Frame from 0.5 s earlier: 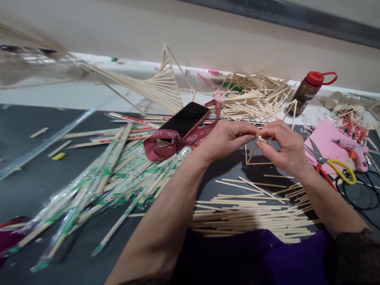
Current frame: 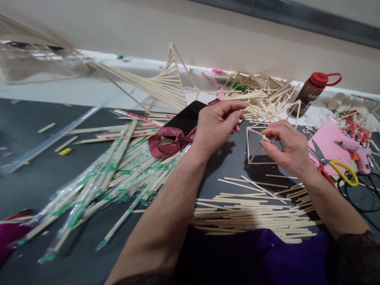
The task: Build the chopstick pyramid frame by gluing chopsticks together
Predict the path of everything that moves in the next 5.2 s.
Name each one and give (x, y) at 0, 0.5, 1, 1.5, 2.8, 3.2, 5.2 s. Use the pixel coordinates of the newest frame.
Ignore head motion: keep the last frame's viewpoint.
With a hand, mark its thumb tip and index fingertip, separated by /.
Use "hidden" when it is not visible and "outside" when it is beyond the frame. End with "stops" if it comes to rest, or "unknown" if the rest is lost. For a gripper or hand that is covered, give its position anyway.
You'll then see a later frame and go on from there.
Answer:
chopstick pyramid frame: (264, 146) (265, 148) (266, 151) (267, 151) (278, 144) stops
left hand: (238, 113)/(246, 107) (252, 145)/(263, 125) (257, 146)/(268, 131) (259, 146)/(268, 134) (272, 139)/(271, 137) (269, 139)/(275, 135) (247, 156)/(244, 156)
right hand: (264, 141)/(261, 139) (263, 141)/(260, 140) (263, 141)/(261, 140) (263, 141)/(261, 141) (303, 115)/(298, 121) (311, 109)/(308, 113) (264, 166)/(260, 168)

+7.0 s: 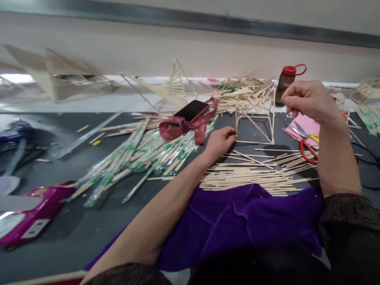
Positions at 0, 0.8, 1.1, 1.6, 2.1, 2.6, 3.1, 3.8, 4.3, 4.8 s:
chopstick pyramid frame: (256, 123) (250, 124) (249, 124) (250, 125) (252, 123) (250, 117) (252, 119) stops
left hand: (234, 137)/(237, 136) (231, 138)/(230, 139) (229, 134)/(228, 135) (231, 137)/(229, 137) (236, 138)/(234, 139) (237, 134)/(235, 136) (237, 137)/(235, 139) (237, 138)/(235, 140) stops
right hand: (285, 103)/(283, 106) (270, 118)/(266, 110) (269, 115)/(265, 111) (270, 115)/(267, 110) (269, 144)/(268, 147) (261, 151)/(262, 147) (259, 147)/(258, 149) (276, 135)/(273, 137) (284, 130)/(281, 133) (289, 124)/(285, 120)

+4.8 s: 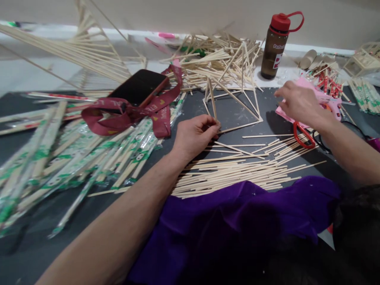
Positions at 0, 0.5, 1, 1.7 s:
left hand: (217, 127)/(219, 127) (224, 133)/(225, 135) (223, 135)/(221, 133) (213, 131)/(214, 132)
right hand: (282, 103)/(277, 98) (269, 151)/(270, 147) (267, 122)/(263, 113) (258, 128)/(260, 126)

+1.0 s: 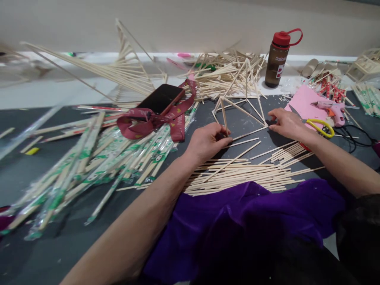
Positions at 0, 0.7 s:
left hand: (231, 139)/(229, 138) (222, 136)/(222, 136)
right hand: (271, 127)/(268, 119) (263, 132)/(265, 130)

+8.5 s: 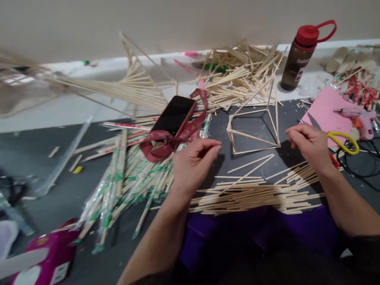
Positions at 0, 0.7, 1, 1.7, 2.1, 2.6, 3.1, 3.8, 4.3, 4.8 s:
left hand: (216, 146)/(218, 146) (233, 152)/(231, 151) (233, 152)/(233, 154) (234, 151)/(233, 153) (229, 151)/(232, 146) (234, 153)/(235, 150) stops
right hand: (290, 132)/(286, 137) (279, 144)/(278, 145) (279, 143)/(278, 145) (279, 143)/(279, 144) (282, 142)/(280, 144) (282, 141)/(281, 144) (281, 141)/(280, 144) (279, 143)/(277, 143) (278, 142)/(277, 144) (359, 118)/(356, 118)

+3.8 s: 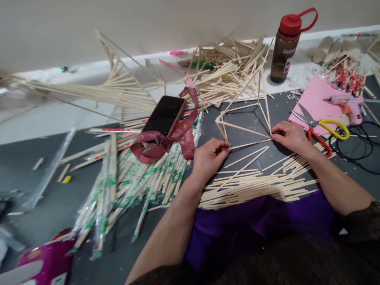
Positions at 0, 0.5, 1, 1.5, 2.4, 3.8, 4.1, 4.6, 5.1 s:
pink hot glue gun: (348, 104) (348, 104) (344, 106) (350, 106) (346, 82) (283, 103) (300, 96) (303, 93) (279, 148)
right hand: (272, 136)/(271, 136) (271, 134)/(270, 137) (346, 104)/(344, 105) (355, 102)/(355, 100) (326, 113)/(320, 102) (278, 107)/(281, 114) (290, 104)/(294, 110) (300, 101)/(300, 104) (284, 158)/(280, 165)

